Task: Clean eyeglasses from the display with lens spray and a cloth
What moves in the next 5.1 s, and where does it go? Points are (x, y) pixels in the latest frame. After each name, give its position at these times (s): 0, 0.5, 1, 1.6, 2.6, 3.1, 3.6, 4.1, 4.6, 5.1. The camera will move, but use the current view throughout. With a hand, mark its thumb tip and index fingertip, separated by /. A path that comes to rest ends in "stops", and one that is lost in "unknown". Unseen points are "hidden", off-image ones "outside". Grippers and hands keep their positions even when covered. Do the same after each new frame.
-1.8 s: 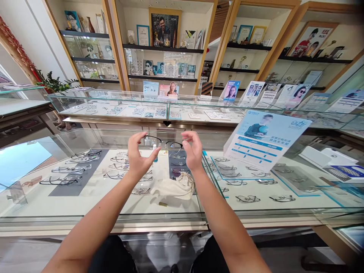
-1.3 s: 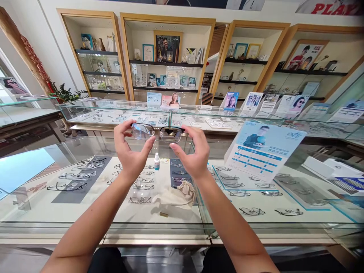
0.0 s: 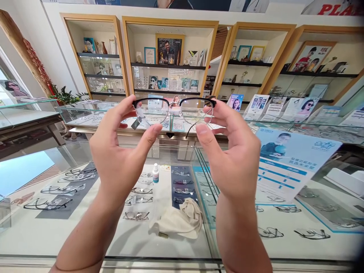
left hand: (162, 129)/(142, 96) (163, 130)/(139, 94) (164, 128)/(139, 94) (164, 129)/(139, 96) (162, 124)/(143, 97) (164, 124)/(141, 97) (165, 130)/(137, 99) (162, 133)/(135, 102) (167, 128)/(141, 99) (168, 128)/(143, 98)
right hand: (199, 128)/(207, 100) (201, 130)/(209, 100) (195, 130)/(204, 102) (191, 129)/(204, 100) (191, 129)/(204, 102) (193, 130)/(204, 104) (191, 129)/(204, 98) (192, 128)/(203, 98) stops

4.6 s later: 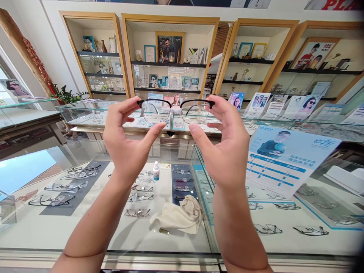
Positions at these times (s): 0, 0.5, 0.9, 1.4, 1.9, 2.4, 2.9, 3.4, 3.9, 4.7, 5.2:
left hand: (167, 125)/(141, 98) (169, 126)/(143, 97) (167, 126)/(144, 99) (166, 128)/(144, 100) (167, 127)/(140, 99) (169, 125)/(138, 99) (172, 135)/(139, 104) (166, 126)/(141, 98) (169, 127)/(142, 98) (166, 123)/(139, 97) (172, 134)/(139, 103)
right hand: (193, 126)/(206, 97) (195, 127)/(207, 98) (195, 127)/(207, 99) (195, 127)/(206, 98) (193, 127)/(206, 92) (193, 126)/(201, 96) (189, 127)/(201, 97) (193, 126)/(204, 97) (194, 125)/(203, 97) (217, 113)/(206, 98) (217, 110)/(204, 103)

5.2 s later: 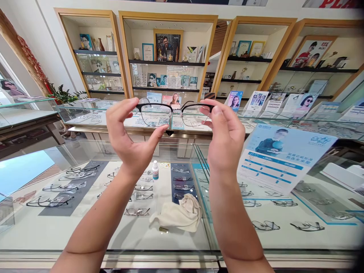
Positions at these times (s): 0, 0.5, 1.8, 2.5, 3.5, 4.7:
black browline eyeglasses: (177, 112) (176, 111) (179, 115) (174, 116) (176, 133) (158, 106)
left hand: (170, 133)/(136, 102) (169, 132)/(138, 101) (170, 131)/(147, 100) (165, 131)/(145, 97) (171, 144)/(161, 105) (169, 127)/(163, 128)
right hand: (215, 108)/(202, 102) (214, 108)/(203, 103) (218, 109)/(200, 108) (206, 114)/(195, 109) (179, 129)/(179, 136) (170, 133)/(159, 127)

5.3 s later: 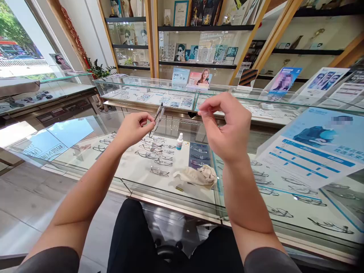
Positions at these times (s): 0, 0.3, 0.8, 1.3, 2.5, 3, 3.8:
black browline eyeglasses: (158, 120) (154, 130) hidden hidden hidden hidden hidden
left hand: (154, 124)/(153, 127) (145, 132)/(146, 133) (155, 129)/(156, 129) (154, 134)/(156, 134) (104, 147)/(110, 145) (106, 148)/(108, 149) (110, 154)/(108, 154)
right hand: (204, 110)/(198, 113) (200, 129)/(199, 131) (205, 129)/(202, 140) (204, 129)/(205, 144) (208, 130)/(207, 144) (209, 129)/(208, 144) unknown

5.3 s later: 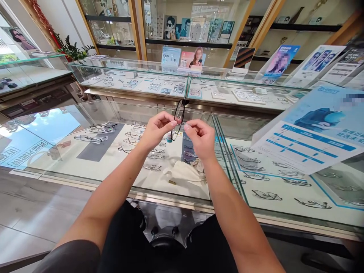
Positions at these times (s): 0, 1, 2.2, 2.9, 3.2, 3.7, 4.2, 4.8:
thin black eyeglasses with tag: (179, 120) (172, 114) (178, 121) (177, 121) (180, 121) (195, 118) (197, 119) (193, 121)
small white lens spray bottle: (169, 138) (169, 138) (169, 138) (169, 138) (169, 138) (169, 138) (170, 131) (164, 126)
left hand: (179, 123)/(173, 124) (172, 115)/(165, 118) (181, 124)/(177, 127) (180, 125)/(175, 127) (178, 123)/(177, 124) (168, 116)/(165, 115) (175, 138)/(172, 130) (153, 105)/(167, 131)
right hand: (184, 124)/(185, 129) (193, 126)/(205, 116) (201, 121)/(207, 106) (173, 132)/(170, 128) (176, 130)/(173, 125) (192, 121)/(188, 122) (196, 120)/(193, 125) (192, 123)/(190, 128)

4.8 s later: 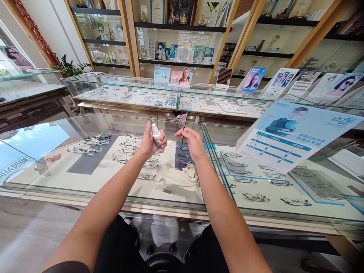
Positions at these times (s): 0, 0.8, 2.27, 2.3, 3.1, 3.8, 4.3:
thin black eyeglasses with tag: (183, 130) (169, 136) (192, 126) (192, 127) (196, 125) (191, 127) (186, 127)
cream cleaning cloth: (180, 178) (180, 178) (180, 178) (180, 178) (171, 153) (172, 147) (174, 146)
left hand: (147, 118)/(159, 140) (161, 125)/(164, 139) (161, 140)/(156, 131) (160, 138)/(155, 129) (173, 151)/(178, 150) (172, 134)/(169, 136) (175, 134)/(170, 139)
right hand: (182, 132)/(180, 137) (171, 139)/(168, 144) (195, 125)/(192, 130) (196, 125)/(192, 129) (199, 124)/(195, 128) (194, 127)/(190, 130) (186, 129)/(183, 131)

